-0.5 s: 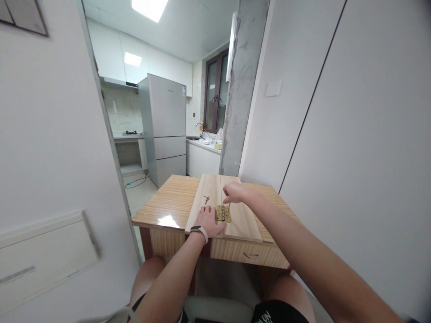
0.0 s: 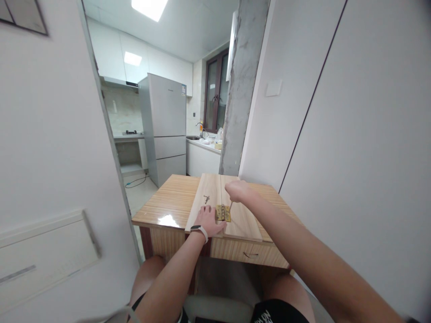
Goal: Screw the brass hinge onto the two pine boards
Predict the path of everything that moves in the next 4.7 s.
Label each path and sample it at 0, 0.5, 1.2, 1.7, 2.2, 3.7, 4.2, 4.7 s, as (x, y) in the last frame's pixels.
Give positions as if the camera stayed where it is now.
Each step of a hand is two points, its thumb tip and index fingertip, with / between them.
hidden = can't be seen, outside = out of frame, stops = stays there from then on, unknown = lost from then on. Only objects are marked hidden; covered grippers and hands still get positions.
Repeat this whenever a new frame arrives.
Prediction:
yellow and black screwdriver: (232, 202) (233, 201) (229, 207) (223, 207) (220, 198) (236, 193) (233, 196) (228, 199)
right hand: (231, 201)/(230, 194) (232, 199)/(232, 195) (226, 206)/(233, 212) (227, 212)/(229, 212) (221, 202)/(221, 203) (236, 188)/(240, 185) (237, 184)/(234, 193) (232, 186)/(227, 196)

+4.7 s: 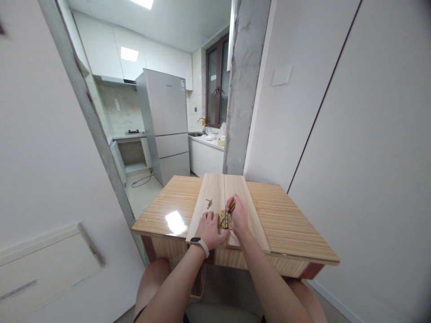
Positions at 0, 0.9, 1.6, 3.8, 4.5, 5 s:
yellow and black screwdriver: (230, 210) (226, 209) (226, 209) (222, 202) (223, 200) (223, 204)
left hand: (229, 230)/(222, 218) (228, 230)/(221, 219) (229, 230)/(221, 219) (227, 208)/(228, 204) (226, 210)/(226, 207) (226, 209)/(224, 208)

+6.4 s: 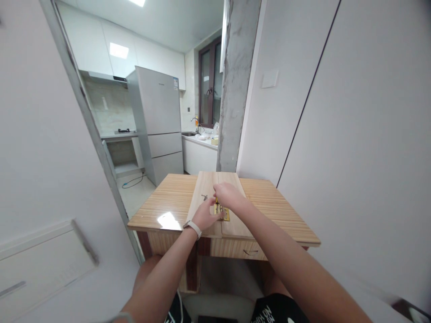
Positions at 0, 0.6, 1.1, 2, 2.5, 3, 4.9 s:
left hand: (223, 212)/(219, 203) (225, 227)/(219, 213) stops

